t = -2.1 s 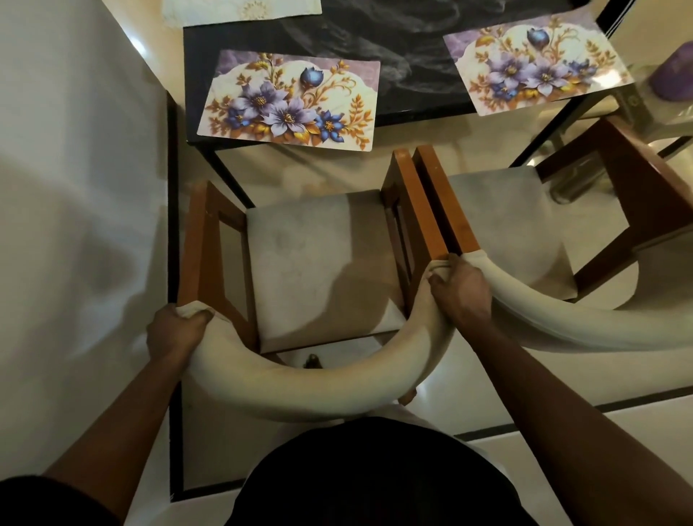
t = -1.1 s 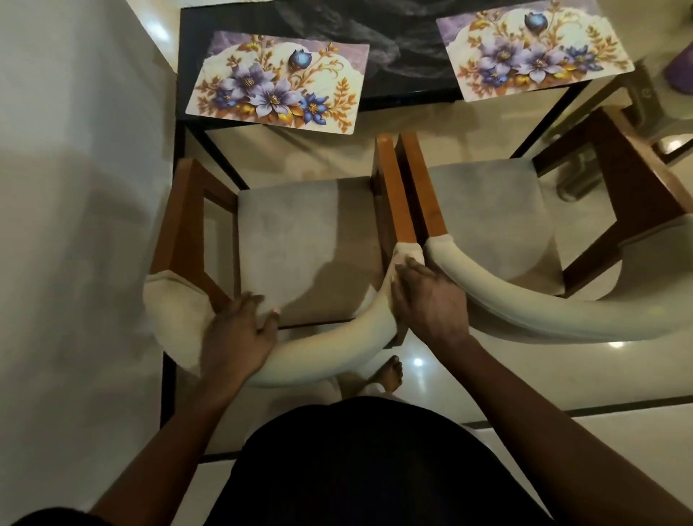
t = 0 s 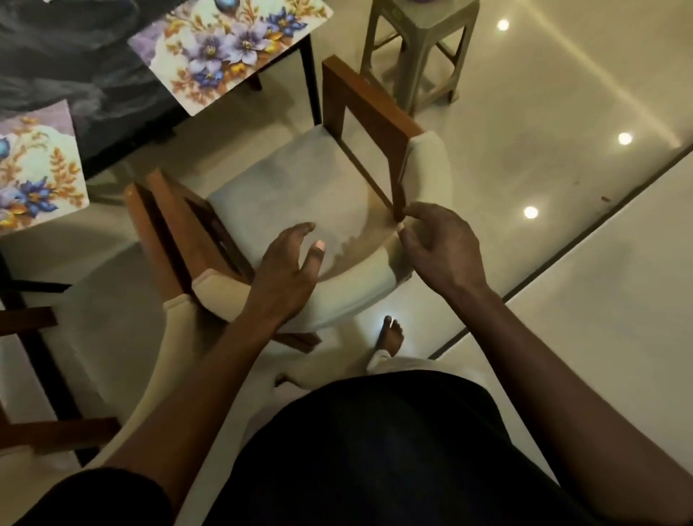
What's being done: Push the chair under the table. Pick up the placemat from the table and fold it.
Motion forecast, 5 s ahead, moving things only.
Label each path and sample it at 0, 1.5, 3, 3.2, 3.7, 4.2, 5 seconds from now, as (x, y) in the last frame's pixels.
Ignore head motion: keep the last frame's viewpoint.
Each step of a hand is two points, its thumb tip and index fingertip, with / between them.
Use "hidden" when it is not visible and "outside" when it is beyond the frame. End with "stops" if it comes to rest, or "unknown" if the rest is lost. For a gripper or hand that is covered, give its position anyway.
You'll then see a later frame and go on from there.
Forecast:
left hand: (319, 241)/(314, 226) outside outside outside outside outside outside
right hand: (406, 226)/(406, 210) outside outside outside outside outside outside

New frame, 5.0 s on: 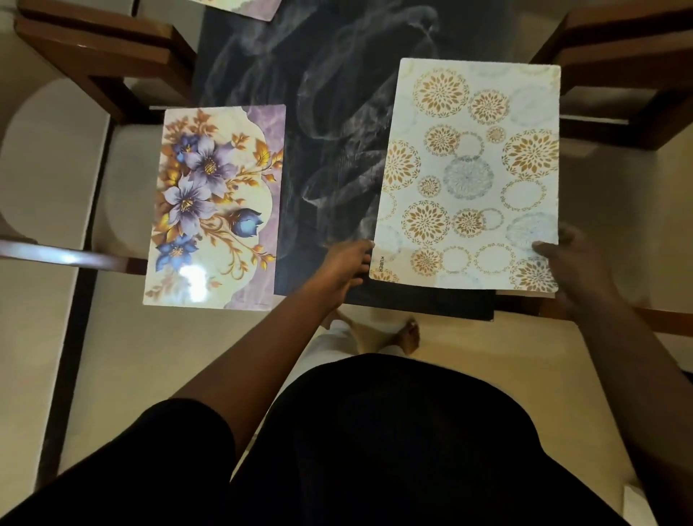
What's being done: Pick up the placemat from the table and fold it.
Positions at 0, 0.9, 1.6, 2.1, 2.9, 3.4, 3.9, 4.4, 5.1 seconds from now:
purple floral placemat: (240, 7) (240, 7) (240, 7) (240, 7) outside outside (208, 39) (215, 172) (229, 209)
white placemat with gold circles: (470, 176) (224, 193) (216, 208) (216, 208) (216, 208) (216, 208) (216, 208) (216, 208) hidden
left hand: (369, 244)/(378, 253) (146, 281)/(149, 263) (163, 207)/(149, 190) (217, 76)/(215, 69) outside/(186, 0) outside (151, 134)/(140, 116) (153, 273)/(146, 257) (149, 292)/(119, 298)
right hand: (535, 246)/(538, 229) (273, 261)/(272, 237) (288, 209)/(300, 216) (377, 89)/(376, 92) outside/(272, 9) outside (259, 72)/(263, 54) (254, 206)/(258, 188) (262, 236)/(268, 225)

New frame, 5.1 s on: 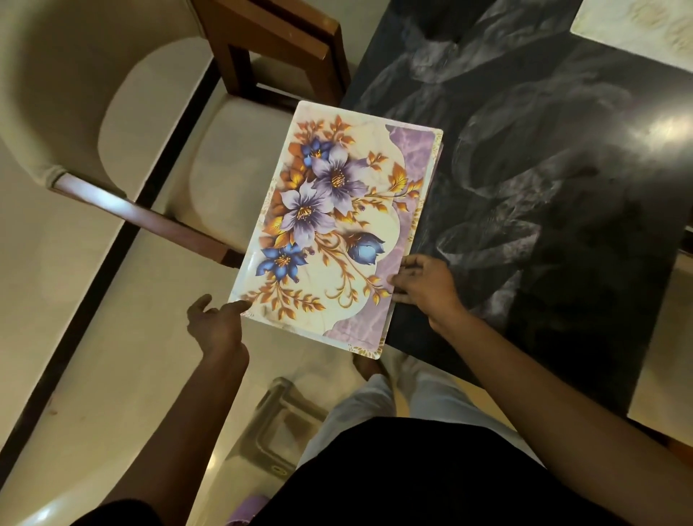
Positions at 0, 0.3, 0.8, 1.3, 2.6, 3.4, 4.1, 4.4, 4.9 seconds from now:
white placemat with gold circles: (639, 24) (639, 24) (639, 24) (639, 24) (619, 27) (369, 174) (332, 219) (335, 220) (332, 208)
left hand: (251, 299)/(215, 294) (286, 261)/(275, 248) (481, 150)/(485, 137) (615, 52)/(603, 49) (563, 45)/(573, 22) (295, 253)/(289, 222) (250, 304)/(242, 277) (245, 295)/(232, 276) (244, 383)/(238, 364)
right hand: (388, 277)/(394, 266) (412, 271)/(414, 264) (608, 180)/(607, 177) outside outside (440, 295)/(446, 287) (382, 349)/(388, 347) (381, 356)/(389, 360) (369, 379)/(366, 380)

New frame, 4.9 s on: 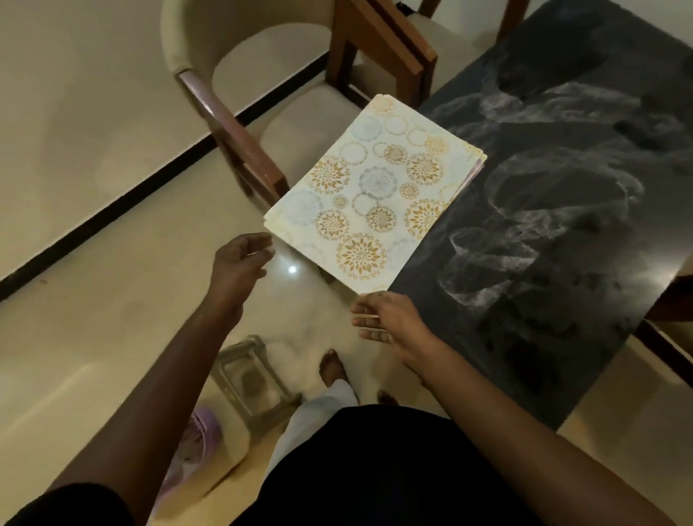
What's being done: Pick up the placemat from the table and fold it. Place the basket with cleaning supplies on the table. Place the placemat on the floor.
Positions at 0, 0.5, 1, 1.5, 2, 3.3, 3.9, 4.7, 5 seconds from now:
purple plastic basket: (189, 450) (189, 450) (189, 450) (189, 450) (182, 439) (327, 337) (492, 305) (513, 321) (513, 321)
left hand: (269, 251)/(269, 238) (198, 409)/(197, 390) outside outside/(82, 516) (80, 499)/(91, 492) (230, 371)/(253, 364) (447, 299)/(477, 311) (466, 290)/(463, 287) (387, 262)/(384, 253)
right hand: (361, 297)/(357, 301) (295, 360)/(294, 361) (190, 457)/(194, 460) (166, 443)/(174, 436) (175, 435)/(190, 419) (396, 354)/(385, 346) (592, 322)/(578, 315) (617, 323)/(618, 308) (584, 262)/(587, 239)

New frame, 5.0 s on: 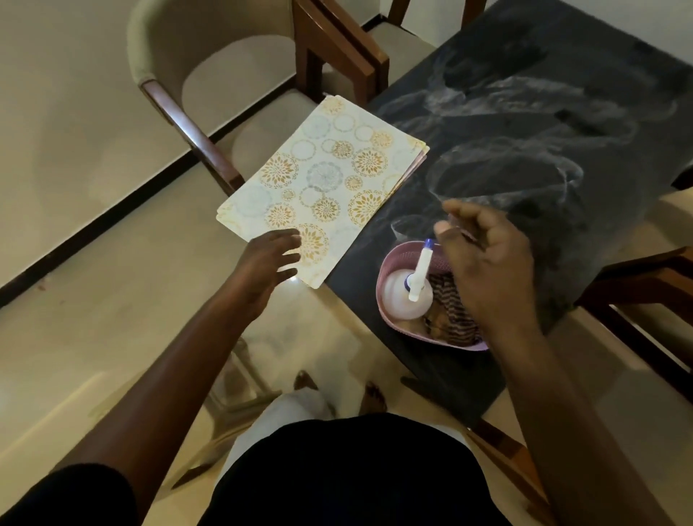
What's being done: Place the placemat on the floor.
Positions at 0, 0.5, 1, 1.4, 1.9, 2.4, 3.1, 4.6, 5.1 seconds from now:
white placemat with gold circles: (323, 187) (323, 187) (335, 194) (328, 191) (293, 191) (211, 243) (133, 386) (143, 408) (143, 408)
left hand: (300, 241)/(303, 234) (219, 194)/(219, 192) (235, 205)/(232, 206) (224, 191)/(233, 180) (178, 195)/(189, 179) (108, 332)/(123, 313) (75, 489)/(68, 466) (97, 480)/(100, 468) (120, 424)/(128, 405)
right hand: (443, 223)/(446, 203) (301, 225)/(326, 216) (314, 241)/(342, 243) (318, 245)/(343, 245) (311, 247)/(319, 235) (264, 288)/(265, 267) (175, 390)/(176, 370) (170, 426)/(182, 404) (174, 396)/(172, 382)

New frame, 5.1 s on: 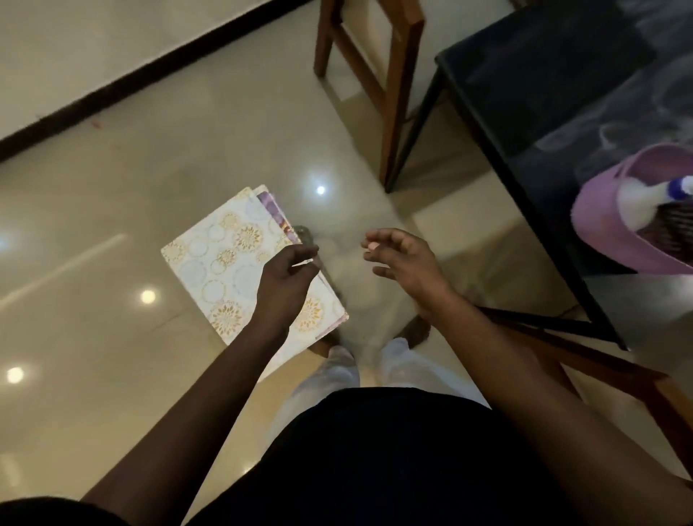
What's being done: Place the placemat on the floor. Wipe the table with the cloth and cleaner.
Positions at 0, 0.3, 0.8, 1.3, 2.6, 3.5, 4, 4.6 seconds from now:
white spray bottle with blue nozzle: (655, 197) (655, 197) (655, 197) (655, 197) outside outside outside outside
checkered cloth: (671, 231) (671, 231) (671, 231) (676, 221) outside outside outside outside
left hand: (312, 264)/(316, 248) (430, 226)/(433, 209) (601, 206)/(605, 184) outside outside outside outside outside
right hand: (372, 249)/(367, 236) (490, 226)/(482, 210) outside/(692, 232) outside outside outside outside outside

